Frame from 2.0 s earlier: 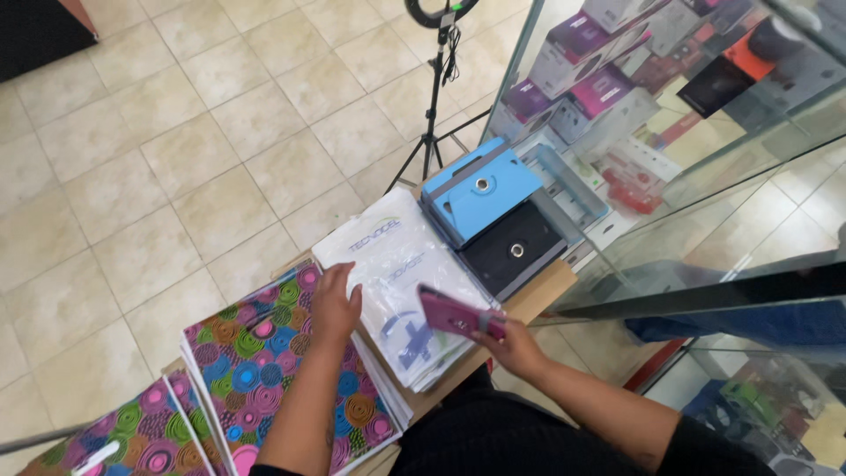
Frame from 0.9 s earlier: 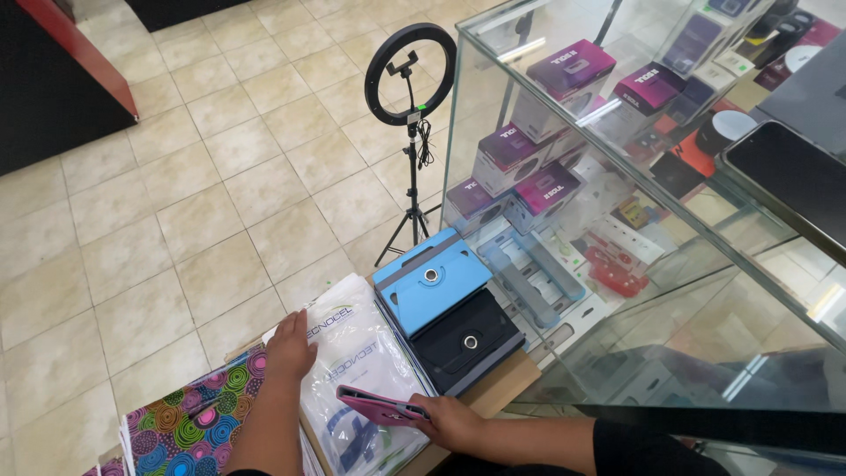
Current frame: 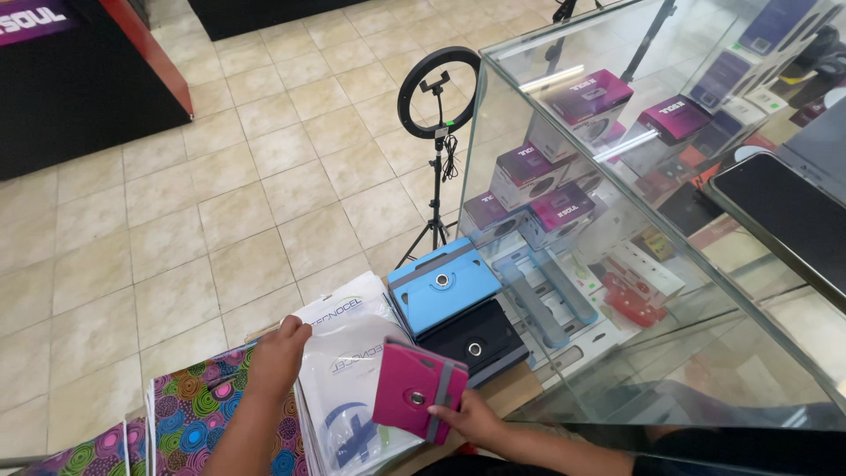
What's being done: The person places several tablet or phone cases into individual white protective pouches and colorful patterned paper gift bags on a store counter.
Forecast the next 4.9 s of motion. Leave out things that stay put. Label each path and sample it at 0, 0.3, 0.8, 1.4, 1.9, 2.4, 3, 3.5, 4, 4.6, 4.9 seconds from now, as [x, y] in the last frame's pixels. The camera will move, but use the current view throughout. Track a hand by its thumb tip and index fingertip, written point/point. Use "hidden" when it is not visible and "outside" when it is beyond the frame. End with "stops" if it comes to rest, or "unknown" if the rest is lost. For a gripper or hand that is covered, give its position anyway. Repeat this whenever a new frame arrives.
pink tablet case: [419, 391] [442, 358] [466, 329] outside outside outside outside outside outside outside hidden
white Tecnocel pouch: [350, 390] [351, 407] [327, 455] outside outside outside outside outside outside outside outside
left hand: [291, 350]/[302, 337] [284, 359]/[287, 353] [277, 423]/[284, 415] outside outside outside outside outside outside outside outside
right hand: [426, 407]/[422, 396] [452, 383]/[452, 365] [461, 381]/[465, 347] outside outside [527, 458]/[558, 462] outside [495, 435]/[516, 438] outside outside outside

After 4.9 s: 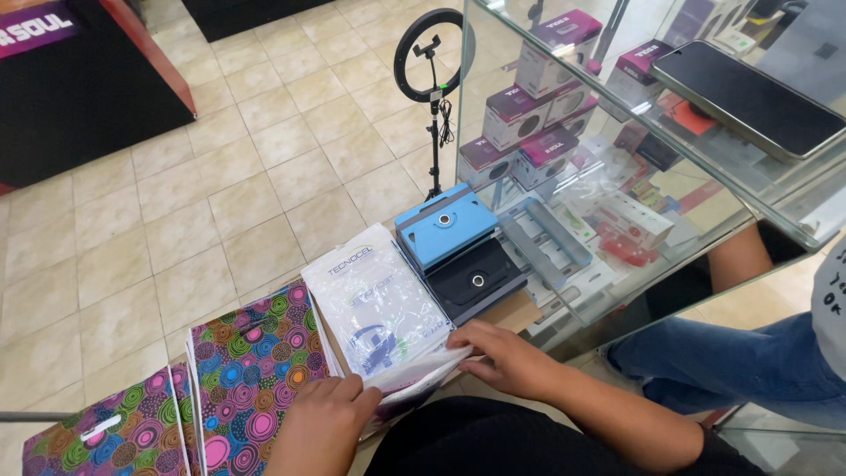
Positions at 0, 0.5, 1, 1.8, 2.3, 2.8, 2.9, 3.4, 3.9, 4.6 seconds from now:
white Tecnocel pouch: [416, 377] [413, 386] [411, 383] [417, 379] [415, 386] [405, 391] [404, 396] [409, 395] [401, 404] [418, 384]
left hand: [356, 414]/[369, 403] [356, 411]/[373, 397] [361, 413]/[373, 402] [382, 413]/[396, 397] [397, 409]/[401, 403] [378, 410]/[372, 404] [386, 408]/[378, 406] [394, 407]/[386, 405] [413, 401]/[399, 409] [377, 398]/[378, 395]
right hand: [460, 366]/[456, 353] [460, 363]/[456, 364] [445, 357]/[443, 350] [432, 370]/[431, 364] [425, 381]/[421, 372] [439, 383]/[435, 372] [438, 384]/[434, 375] [430, 388]/[424, 380] [414, 393]/[411, 392] [453, 390]/[455, 335]

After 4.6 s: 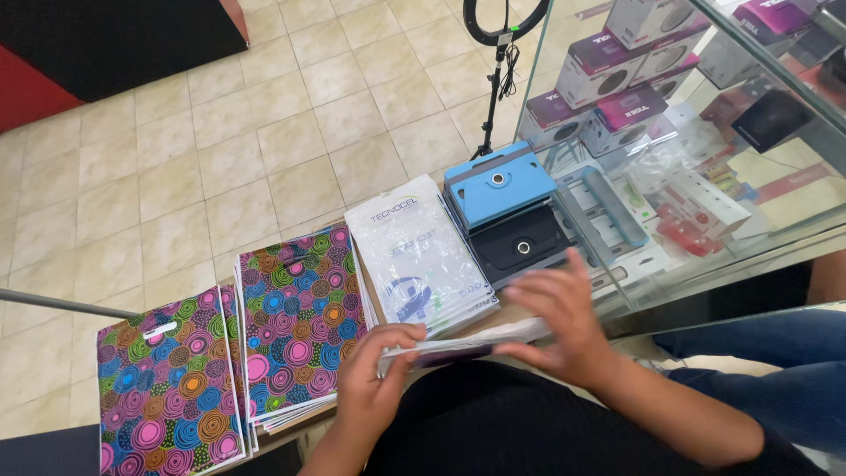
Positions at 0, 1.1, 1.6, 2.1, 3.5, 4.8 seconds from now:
pink tablet case: hidden [543, 295] [526, 294] [524, 293] [511, 265] [417, 240]
white Tecnocel pouch: [460, 344] [573, 244] [556, 245] [556, 249] [568, 226] [365, 185]
colorful patterned gift bag: [301, 320] [301, 320] [313, 247] [393, 296] [398, 298] [429, 297]
left hand: [417, 350]/[418, 348] [346, 333]/[334, 318] [320, 317]/[324, 304] [419, 351]/[408, 313] [455, 299]/[447, 302] [362, 278]/[354, 264]
right hand: [493, 354]/[504, 301] [549, 304]/[576, 276] [534, 297]/[557, 273] [528, 293]/[548, 279] [520, 297]/[532, 272] [516, 291]/[512, 252]

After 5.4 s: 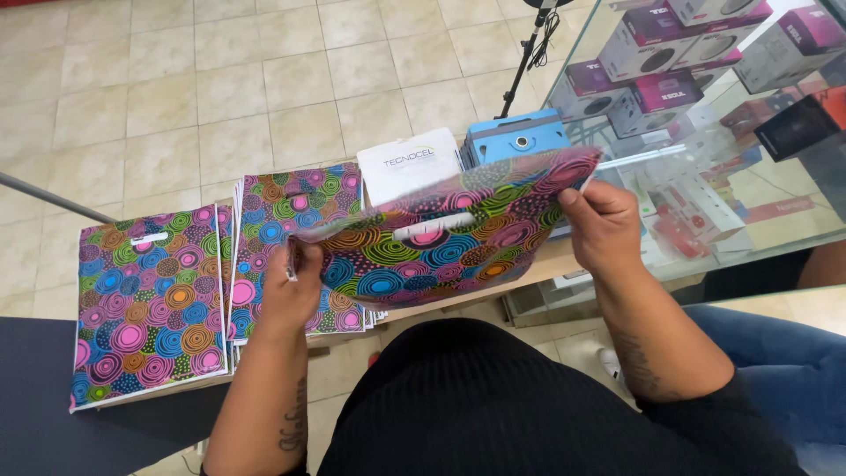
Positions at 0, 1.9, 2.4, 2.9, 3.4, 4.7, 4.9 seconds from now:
colorful patterned gift bag: [443, 238] [135, 295] stops
black tablet case: hidden [541, 213] [541, 213] [531, 209] [548, 236] [530, 245] [480, 277]
white Tecnocel pouch: [412, 169] [412, 169] [412, 169] [412, 169] [412, 169] [421, 257] [423, 253]
right hand: [558, 190]/[556, 190] [490, 250]/[487, 245] [527, 259]/[529, 254] [541, 224]/[549, 236] [565, 250]/[552, 256] [544, 271]/[541, 253] [508, 287]/[490, 273]

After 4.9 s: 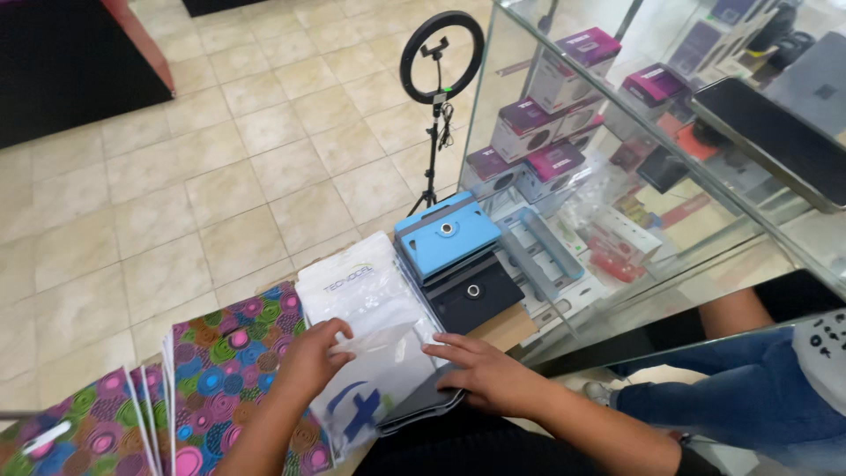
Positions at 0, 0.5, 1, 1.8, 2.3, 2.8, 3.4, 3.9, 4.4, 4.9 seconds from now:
black tablet case: [426, 401] [373, 428] [386, 451] [438, 399] [422, 425] [409, 435] [392, 441] [374, 447] [380, 462] [391, 453]
white Tecnocel pouch: [370, 377] [380, 378] [376, 414] [421, 432] [431, 418] [406, 430] [396, 435] [380, 441] [401, 413] [402, 420]
left hand: [353, 353]/[349, 339] [357, 408]/[372, 358] [309, 450]/[327, 430] [384, 459]/[375, 459] [382, 453]/[373, 449] [390, 458]/[386, 448] [388, 470]/[382, 462] [333, 474]/[344, 451] [324, 475]/[354, 448] [338, 472]/[361, 448]
right hand: [460, 390]/[439, 382] [411, 416]/[394, 403] [431, 420]/[407, 409] [473, 382]/[476, 354] [461, 415]/[442, 365] [439, 429]/[404, 425] [396, 447]/[397, 445] [420, 442]/[392, 417] [461, 395]/[453, 381] [469, 395]/[464, 394]

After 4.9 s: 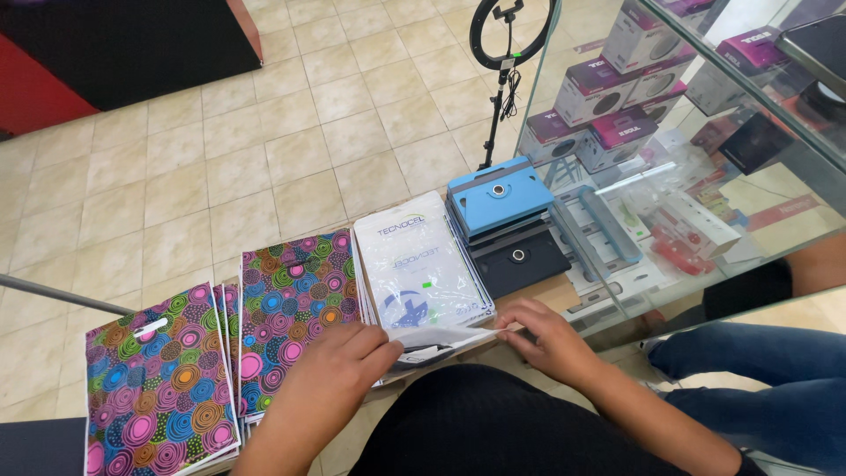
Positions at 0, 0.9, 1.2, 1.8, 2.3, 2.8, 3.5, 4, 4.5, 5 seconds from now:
black tablet case: [423, 354] [446, 352] [448, 352] hidden hidden hidden hidden hidden hidden hidden
white Tecnocel pouch: [436, 345] [455, 345] [458, 347] [467, 350] [464, 351] [462, 353] [458, 351] [447, 362] [432, 391] [407, 389]
left hand: [375, 369]/[397, 351] [409, 368]/[420, 360] [412, 368]/[421, 363] [430, 378]/[435, 373] [437, 377]/[441, 372] [442, 378]/[442, 374] [445, 379]/[457, 367] [431, 367]/[429, 328] [437, 363]/[444, 354] [455, 402]/[478, 376]
right hand: [501, 334]/[497, 333] [490, 343]/[490, 331] [489, 345]/[489, 334] [489, 345]/[488, 338] [476, 356]/[474, 343] [468, 354]/[469, 348] [467, 360]/[458, 353] [472, 363]/[465, 362] [481, 384]/[476, 387] [483, 391]/[474, 382]

